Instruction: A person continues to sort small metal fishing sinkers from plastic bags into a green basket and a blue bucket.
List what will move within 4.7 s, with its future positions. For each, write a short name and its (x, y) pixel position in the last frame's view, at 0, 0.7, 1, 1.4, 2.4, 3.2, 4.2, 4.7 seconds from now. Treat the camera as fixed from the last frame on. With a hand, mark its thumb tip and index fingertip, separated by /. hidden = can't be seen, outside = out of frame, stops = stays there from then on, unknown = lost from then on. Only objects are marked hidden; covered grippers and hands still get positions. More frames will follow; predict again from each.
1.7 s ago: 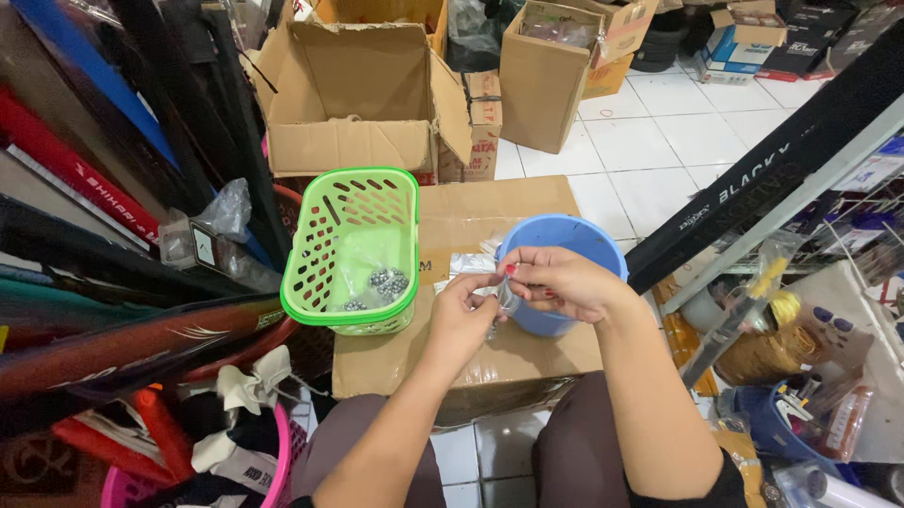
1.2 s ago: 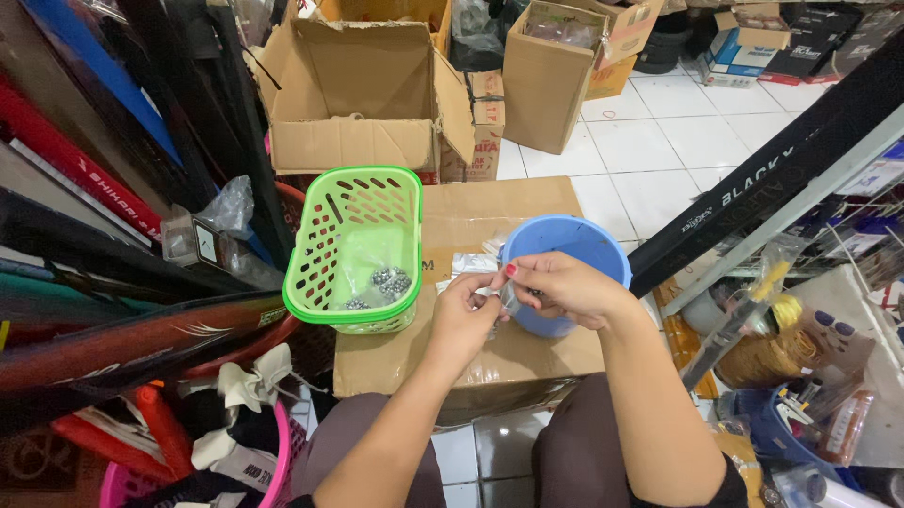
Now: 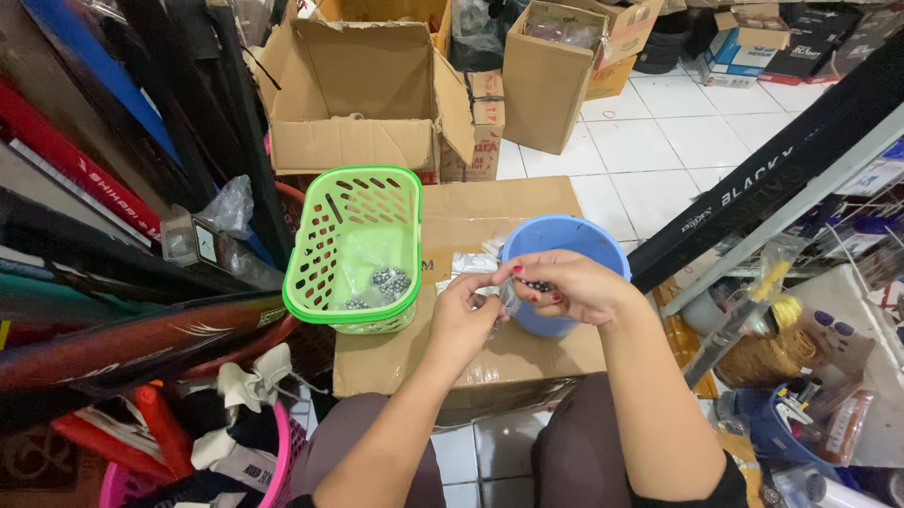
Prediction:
handful of small metal sinkers: (540, 286) (540, 294) (561, 264) (580, 237) hidden hidden (538, 290) (555, 263)
right hand: (516, 269)/(502, 275) (510, 274)/(500, 291) (558, 226)/(547, 224) (578, 213)/(566, 213) (533, 259)/(544, 282) (517, 274)/(491, 268) (511, 268)/(506, 284) (514, 270)/(514, 281)

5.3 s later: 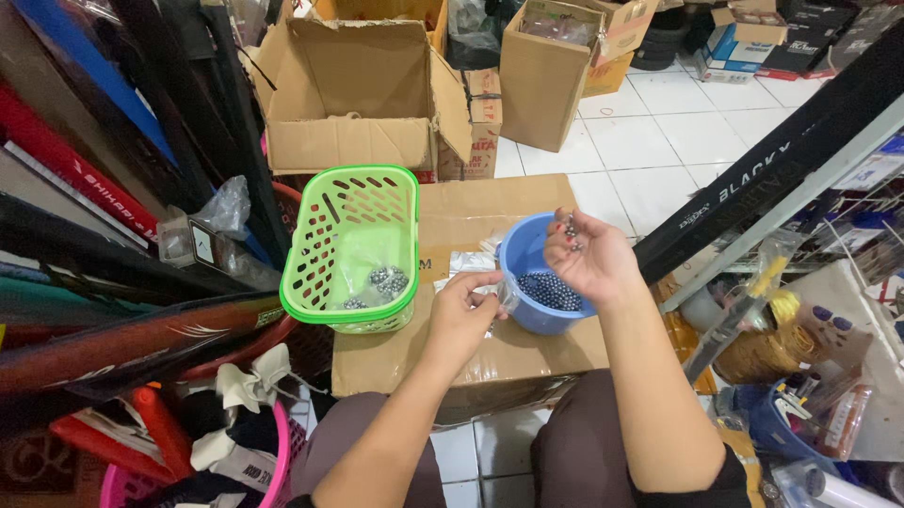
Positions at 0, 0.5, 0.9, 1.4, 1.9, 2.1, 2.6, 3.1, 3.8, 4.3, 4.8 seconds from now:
handful of small metal sinkers: (571, 233) (543, 272) (546, 264) (551, 255) (554, 247) (550, 244) hidden hidden (554, 244) (545, 265) (535, 290)
right hand: (570, 214)/(563, 214) (525, 253)/(501, 262) (516, 268)/(491, 263) (519, 264)/(496, 253) (557, 228)/(535, 221) (544, 230)/(532, 225) (510, 257)/(498, 267) (508, 274)/(492, 280) (546, 232)/(530, 223) (516, 271)/(490, 266) (508, 271)/(496, 288)

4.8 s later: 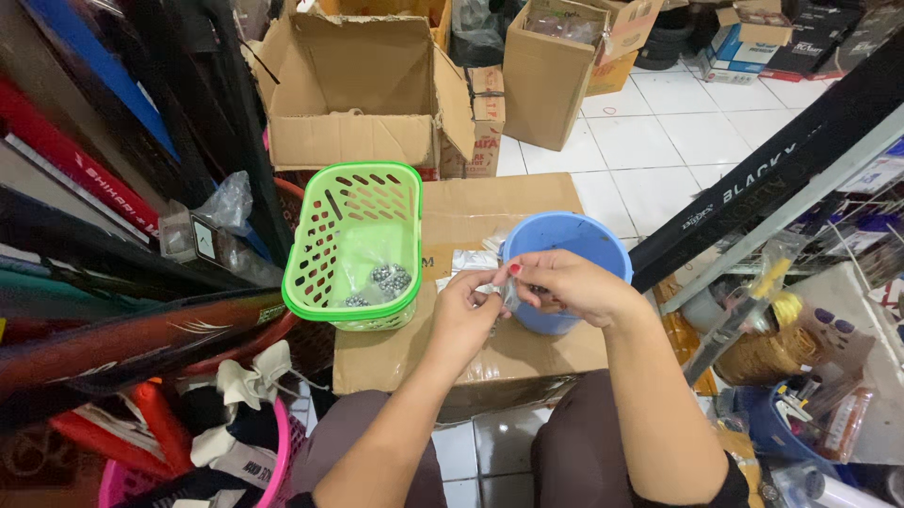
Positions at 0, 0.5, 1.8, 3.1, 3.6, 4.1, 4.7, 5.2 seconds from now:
handful of small metal sinkers: (540, 289) (565, 232) (540, 269) (560, 237) hidden hidden hidden (545, 265)
right hand: (512, 270)/(500, 287) (565, 215)/(552, 215) (535, 266)/(514, 256) (558, 226)/(548, 216) (510, 253)/(502, 278) (512, 275)/(495, 276) (518, 275)/(501, 280) (514, 272)/(510, 249)

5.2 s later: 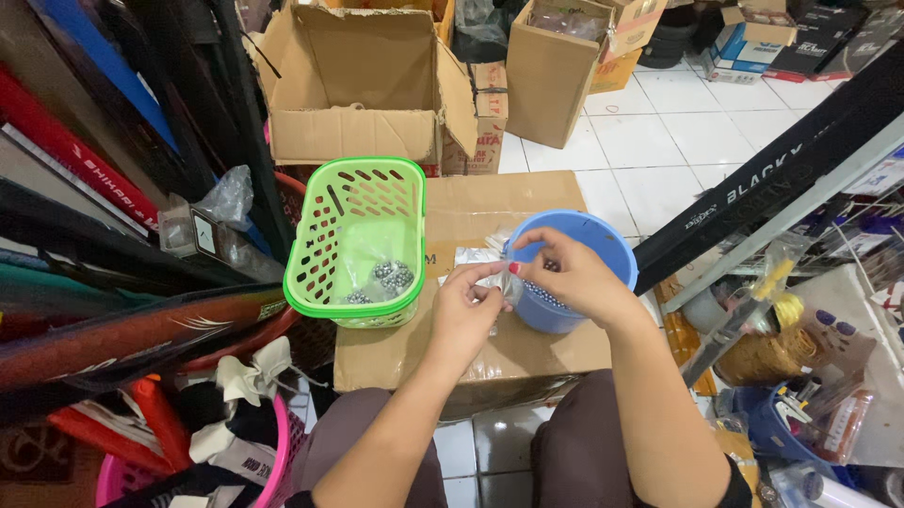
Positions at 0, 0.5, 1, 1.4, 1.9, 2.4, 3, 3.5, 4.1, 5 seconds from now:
handful of small metal sinkers: (549, 264) (536, 272) (554, 242) hidden hidden hidden hidden (558, 249) hidden hidden
left hand: (496, 292)/(502, 265) (481, 286)/(490, 284) (478, 293)/(489, 271) (498, 303)/(506, 281) (495, 299)/(498, 275) (506, 302)/(499, 274) (505, 302)/(499, 278) stops
right hand: (519, 270)/(515, 247) (523, 286)/(504, 264) (560, 251)/(539, 235) (521, 252)/(503, 253) (551, 223)/(538, 237) (521, 269)/(506, 270) (518, 264)/(513, 269) (558, 260)/(541, 239) (538, 229)/(530, 237) (500, 279)/(476, 277)

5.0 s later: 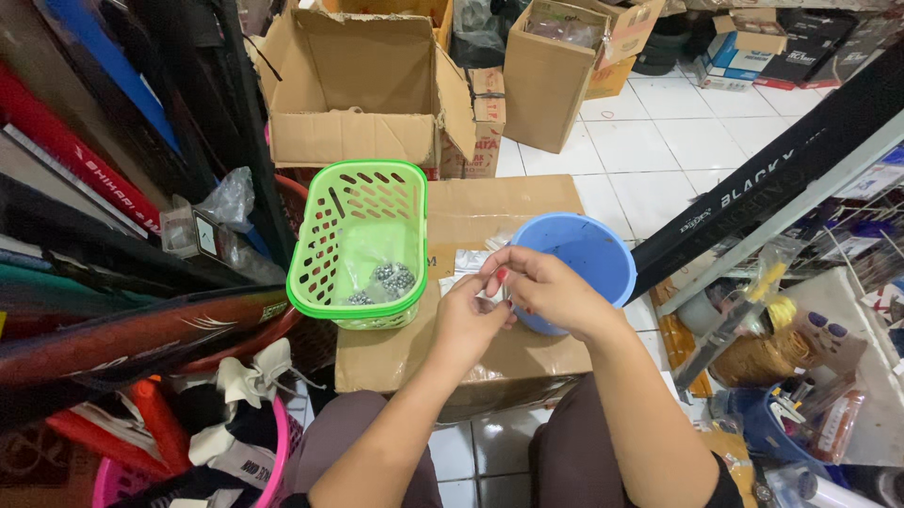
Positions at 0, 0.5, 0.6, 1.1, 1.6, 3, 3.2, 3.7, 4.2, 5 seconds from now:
right hand: (503, 280)/(480, 278) (552, 263)/(545, 266) (545, 286)/(538, 295) (542, 312)/(546, 307) (535, 300)/(525, 313) (549, 239)/(538, 232) (535, 250)/(529, 254) (559, 242)/(541, 227) (536, 264)/(527, 267) (527, 271)/(514, 276)

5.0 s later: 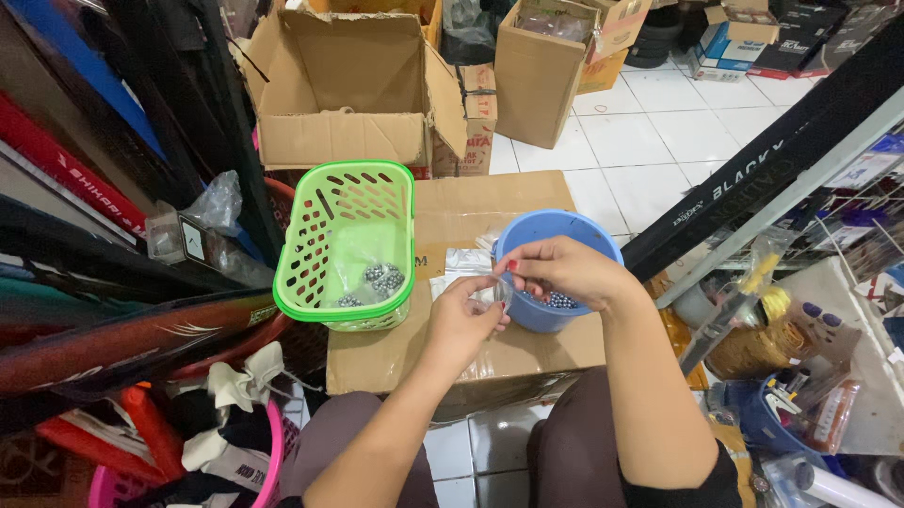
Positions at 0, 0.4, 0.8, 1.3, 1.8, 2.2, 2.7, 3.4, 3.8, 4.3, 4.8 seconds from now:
handful of small metal sinkers: hidden hidden (540, 244) (536, 253) (533, 263) hidden hidden hidden hidden hidden hidden
right hand: (511, 268)/(498, 274) (575, 204)/(569, 195) (536, 232)/(513, 222) (507, 259)/(487, 258) (525, 247)/(508, 251) (504, 280)/(492, 289) (501, 274)/(490, 282) (527, 244)/(523, 250) (510, 257)/(496, 263) (491, 286)/(488, 278) (527, 257)/(519, 250)

